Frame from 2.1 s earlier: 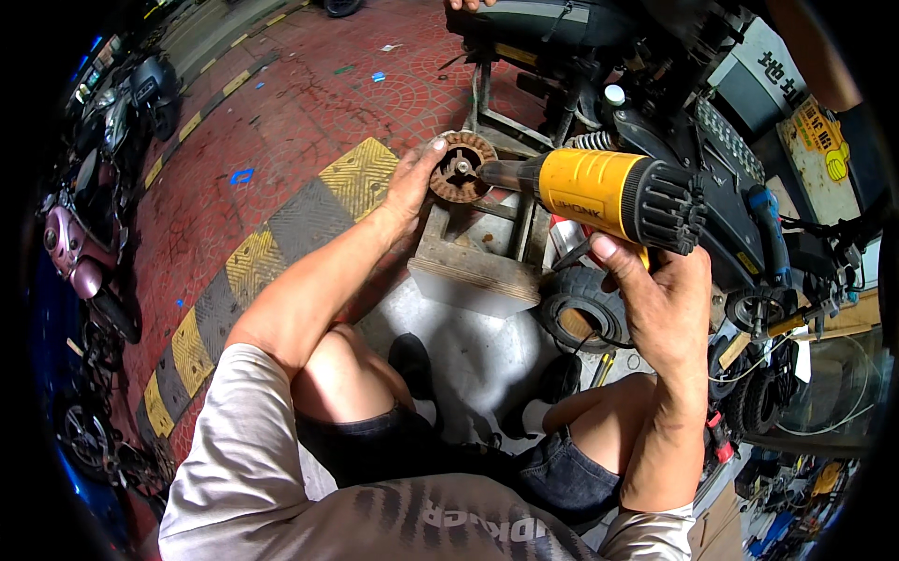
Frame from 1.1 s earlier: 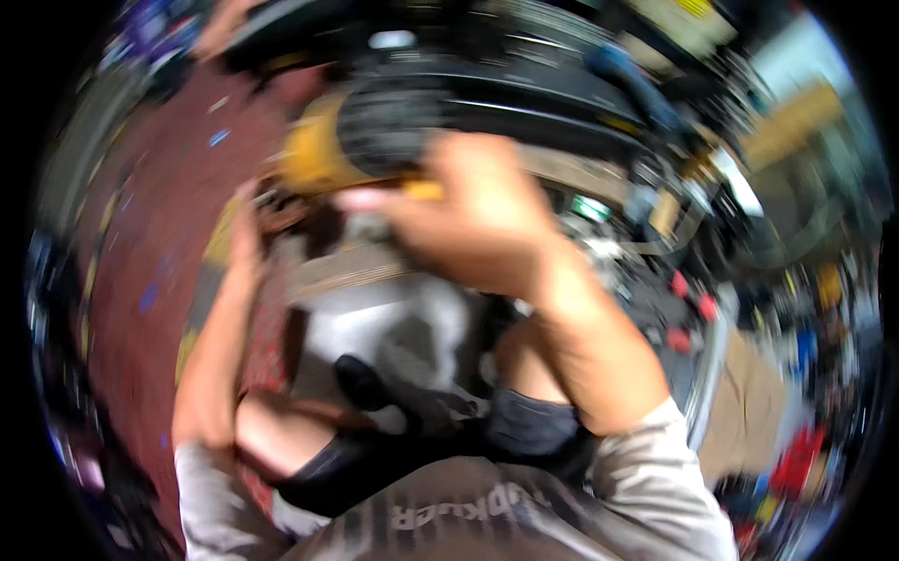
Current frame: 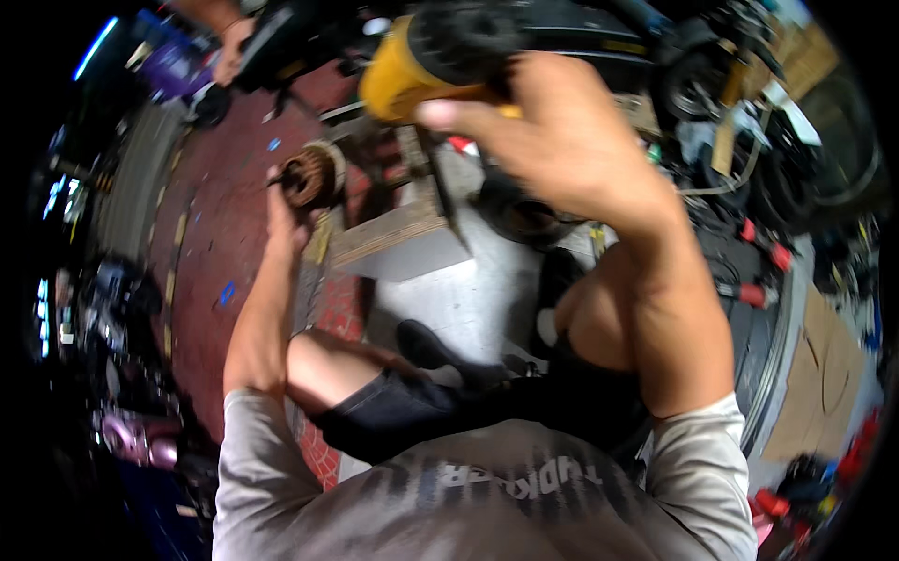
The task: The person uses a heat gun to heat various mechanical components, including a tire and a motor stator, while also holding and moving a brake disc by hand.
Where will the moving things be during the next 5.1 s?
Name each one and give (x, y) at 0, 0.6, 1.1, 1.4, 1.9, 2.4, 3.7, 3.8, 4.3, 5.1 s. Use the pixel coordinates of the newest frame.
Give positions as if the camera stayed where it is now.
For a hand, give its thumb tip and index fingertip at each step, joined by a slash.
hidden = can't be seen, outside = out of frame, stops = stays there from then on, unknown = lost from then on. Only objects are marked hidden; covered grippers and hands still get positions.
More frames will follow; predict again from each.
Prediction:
yellow heat gun: (414, 67) (428, 71) (417, 80) (441, 71) (457, 69) (482, 64) (502, 133) (502, 134) (471, 194) (529, 306)
copper-wound motor stator: (312, 178) (311, 176) (324, 158) (334, 146) (336, 147) (343, 140) stops
left hand: (277, 166)/(304, 163) (270, 172)/(303, 164) (281, 155)/(317, 148) (296, 135)/(324, 137) (303, 135)/(327, 145) (315, 126)/(336, 147) (317, 128)/(323, 160) (319, 127)/(323, 159) (320, 127)/(318, 164) (317, 128)/(330, 145)
right hand: (430, 112)/(456, 106) (420, 108)/(430, 77) (393, 118)/(404, 90) (411, 109)/(421, 85) (440, 105)/(447, 82) (473, 99)/(481, 80) (493, 164)/(509, 150) (493, 169)/(507, 155) (462, 238)/(460, 204) (559, 309)/(536, 280)

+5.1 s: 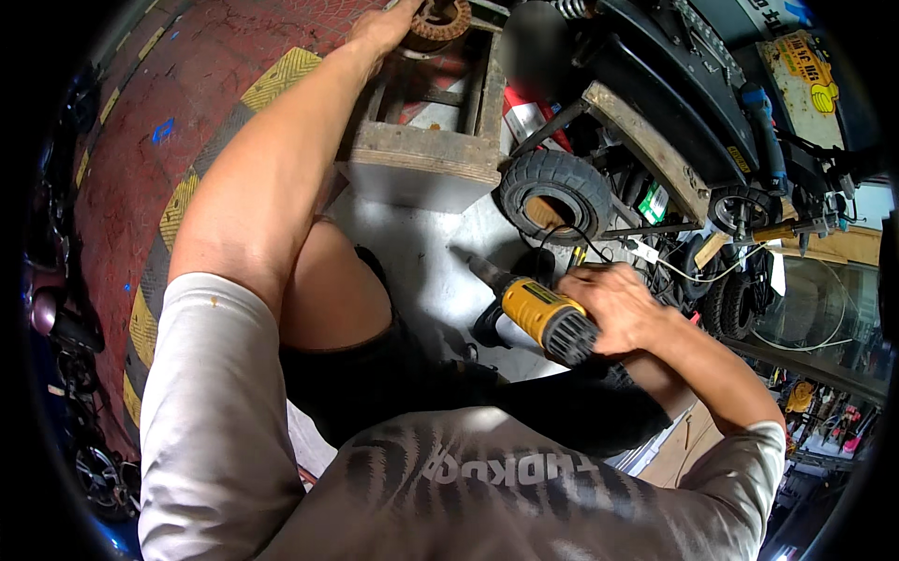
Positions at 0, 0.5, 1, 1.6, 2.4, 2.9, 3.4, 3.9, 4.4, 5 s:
yellow heat gun: (534, 307) (375, 270) (377, 252) stops
copper-wound motor stator: (437, 21) (424, 31) (401, 22) (365, 21) (331, 20) (388, 21) (406, 11) (415, 10) (409, 9) (414, 16)
light wooden plank: (709, 250) (709, 250) (709, 250) (709, 250) (701, 264) (710, 273) (778, 207) (522, 117) (485, 103) (502, 90)
left hand: outside/(405, 14) outside/(394, 20) outside/(385, 20) outside/(341, 7) outside/(284, 14) outside/(381, 23) outside/(407, 20) outside/(405, 5) outside outside/(388, 14)
right hand: (577, 332)/(568, 293) (403, 264)/(393, 254) (475, 270)/(465, 260) (688, 284)/(689, 290) (688, 250)/(697, 258) (693, 300)/(686, 304) (708, 351)/(741, 332) (639, 213)/(644, 166) (589, 195)/(597, 147) (590, 171)/(603, 135)

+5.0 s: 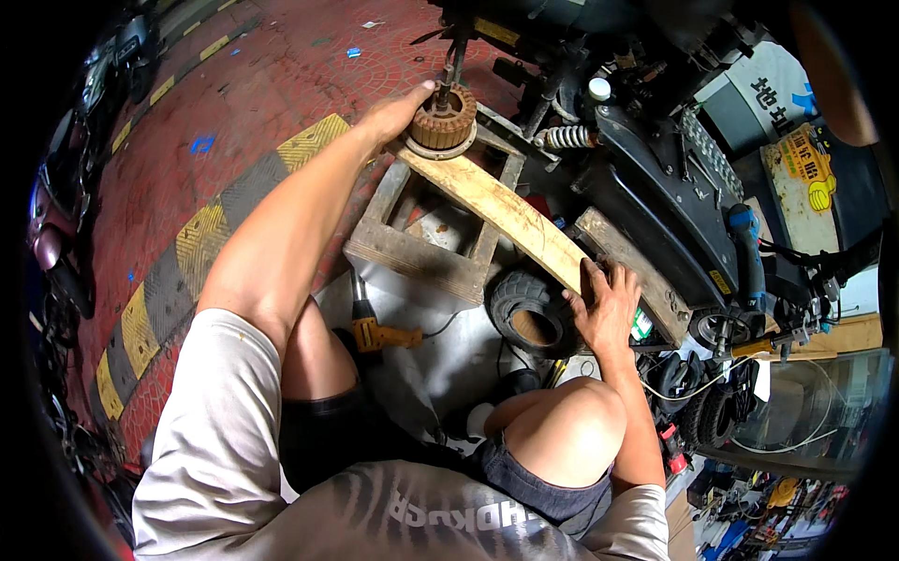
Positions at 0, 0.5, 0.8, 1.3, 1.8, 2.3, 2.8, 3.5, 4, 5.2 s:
yellow heat gun: (368, 334) (368, 334) (368, 334) (368, 336) (381, 216) (571, 119) (568, 82) (546, 72) (535, 70) (520, 63)
left hand: (435, 84)/(420, 112) (445, 93)/(427, 103) (444, 94)/(423, 110) (369, 181)/(352, 163) (247, 106)/(261, 122) (367, 121)/(361, 143) (430, 233)/(410, 214) (424, 271)/(411, 243) stops
right hand: (574, 294)/(591, 261) (566, 308)/(582, 273) (427, 367)/(429, 341) (392, 344)/(390, 327) (420, 270)/(420, 267) (615, 166)/(584, 159) (609, 126)/(571, 126) (596, 111)/(560, 112) (591, 107)/(556, 111) (581, 104)/(538, 112)

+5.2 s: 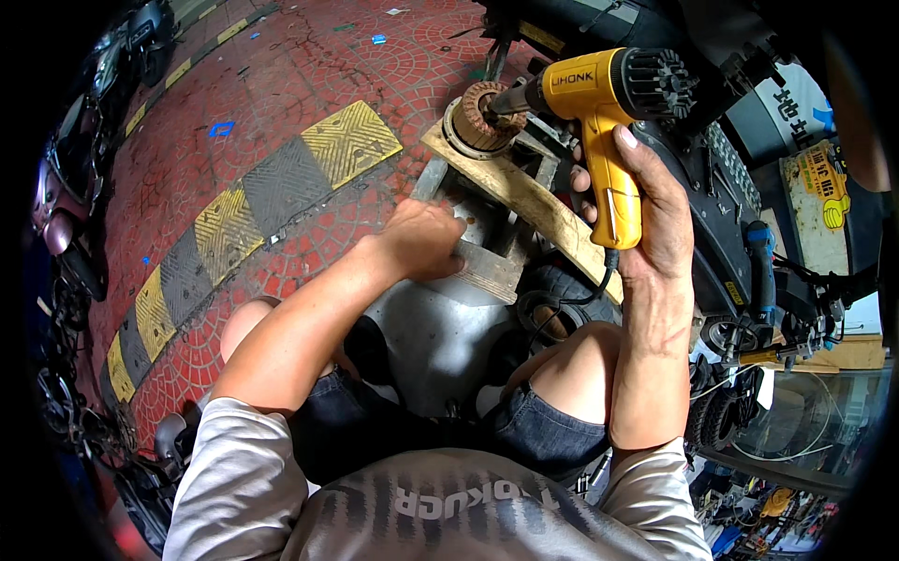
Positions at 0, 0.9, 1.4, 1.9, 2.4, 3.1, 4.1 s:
yellow heat gun: (582, 88) (597, 94) (603, 93) (603, 94) (602, 102) (611, 117) (615, 103)
left hand: (456, 267)/(443, 239) (457, 267)/(445, 239) (458, 266)/(447, 238) (462, 267)/(449, 238) (494, 250)/(467, 246) (487, 247)/(461, 242) (486, 243)/(460, 241)
right hand: (630, 129)/(586, 129) (639, 133)/(600, 134) (644, 134)/(606, 130) (641, 134)/(603, 133) (632, 147)/(598, 150) (632, 163)/(599, 156) (637, 145)/(601, 137)

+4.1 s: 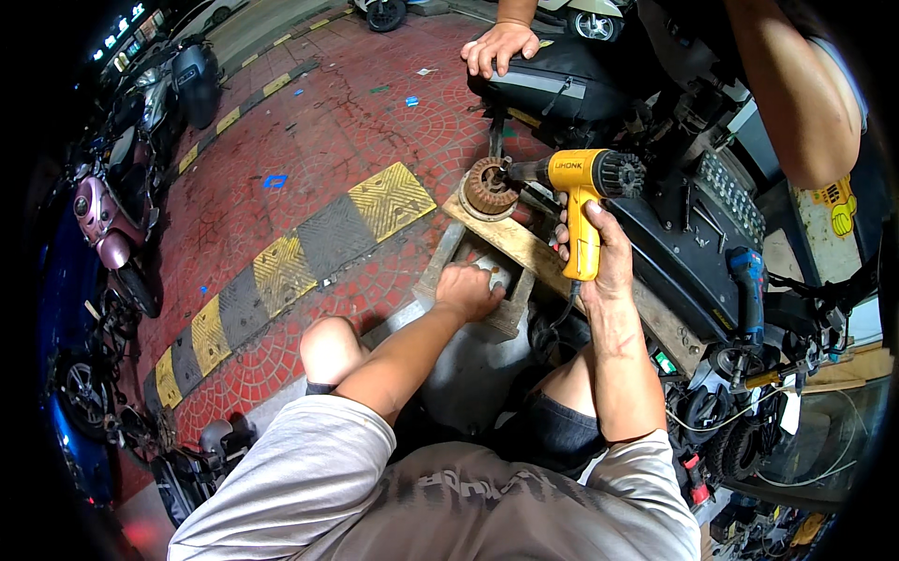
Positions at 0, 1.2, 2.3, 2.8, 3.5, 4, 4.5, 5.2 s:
yellow heat gun: (575, 171) (568, 179) (512, 167) (513, 161) (510, 163) (493, 156) stops
right hand: (592, 203)/(568, 200) (587, 212)/(565, 213) (517, 194)/(513, 217) (522, 186)/(512, 202) (531, 188)/(517, 193) (511, 175)/(500, 179) (511, 177)/(500, 180) (516, 174)/(502, 188)

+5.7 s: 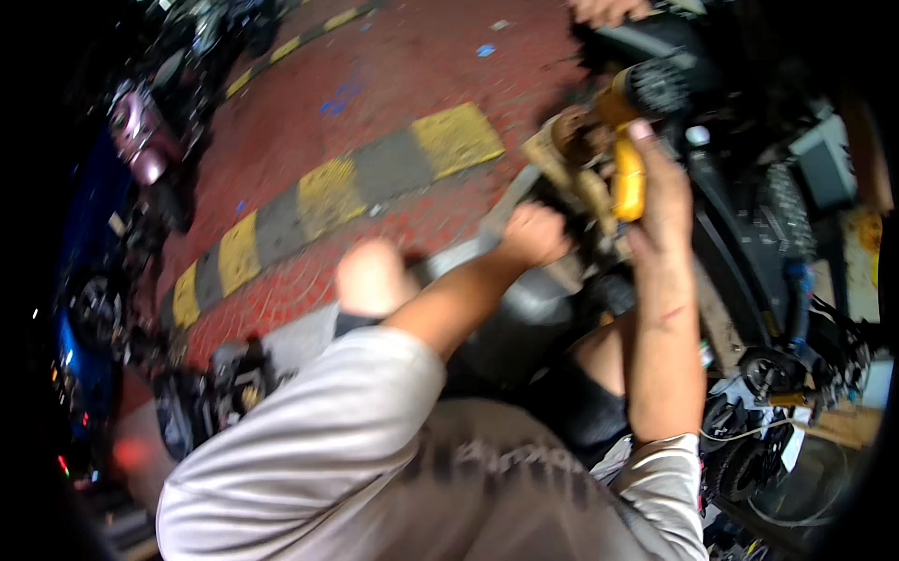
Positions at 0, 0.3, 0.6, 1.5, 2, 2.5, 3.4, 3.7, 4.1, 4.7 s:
yellow heat gun: (627, 101) (637, 110) (642, 114) (640, 114) (645, 103) (643, 99) (634, 104) stops
right hand: (638, 122)/(619, 133) (648, 129)/(625, 142) (652, 137)/(633, 152) (654, 138)/(633, 147) (663, 131)/(638, 141) (663, 127)/(634, 138) (653, 126)/(631, 135) (658, 126)/(636, 134) stops

